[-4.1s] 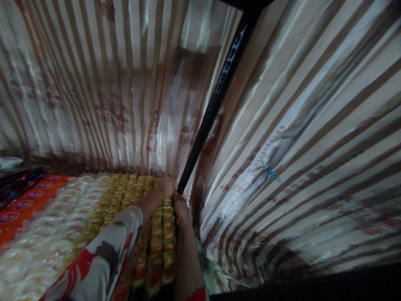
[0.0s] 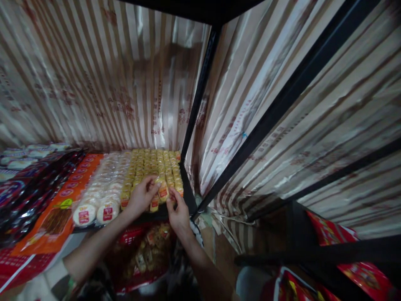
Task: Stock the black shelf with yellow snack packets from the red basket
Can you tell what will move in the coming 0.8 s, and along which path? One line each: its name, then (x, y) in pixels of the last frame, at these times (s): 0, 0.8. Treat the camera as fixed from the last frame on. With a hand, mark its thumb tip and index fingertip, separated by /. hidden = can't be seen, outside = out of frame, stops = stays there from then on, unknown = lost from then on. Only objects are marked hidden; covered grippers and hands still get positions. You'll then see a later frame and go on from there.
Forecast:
yellow snack packet: (164, 192) (182, 158)
left hand: (160, 185)/(159, 181) (180, 155)/(181, 154)
right hand: (169, 200)/(169, 189) (186, 168)/(187, 160)

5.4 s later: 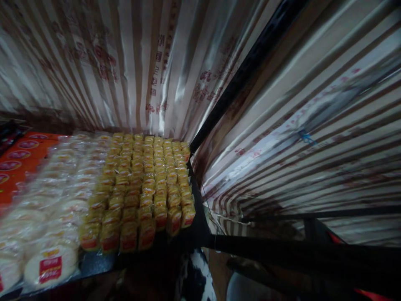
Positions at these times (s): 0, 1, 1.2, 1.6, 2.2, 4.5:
yellow snack packet: hidden outside outside (178, 254) (208, 163) hidden

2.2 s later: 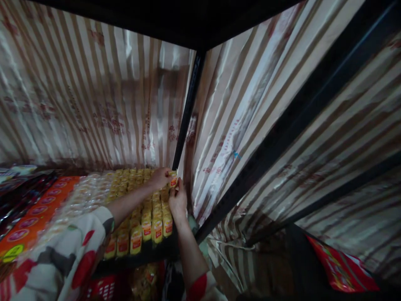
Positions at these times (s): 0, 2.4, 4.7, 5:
left hand: (172, 178)/(173, 175) (169, 177)/(171, 179) (140, 277)/(141, 277) outside
right hand: (174, 189)/(178, 178) (177, 185)/(171, 187) unknown

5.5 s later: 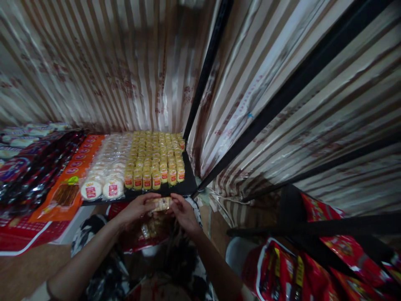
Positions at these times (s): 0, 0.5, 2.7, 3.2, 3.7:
yellow snack packet: (162, 204) (171, 192) (186, 145) (187, 144) hidden
left hand: (161, 205)/(162, 197) (165, 187)/(167, 187) (184, 146)/(188, 146) (185, 144)/(188, 141) (186, 146)/(187, 146)
right hand: (170, 202)/(168, 196) (180, 195)/(182, 187) (190, 150)/(184, 149) stops

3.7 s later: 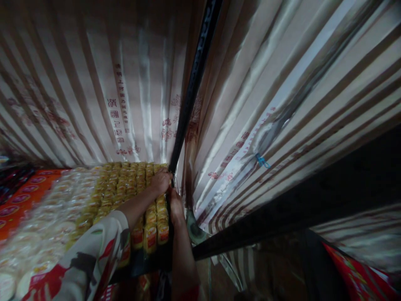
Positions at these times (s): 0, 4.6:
left hand: (170, 182)/(172, 181) (129, 293)/(130, 274)
right hand: (175, 187)/(166, 188) (144, 299)/(136, 287)

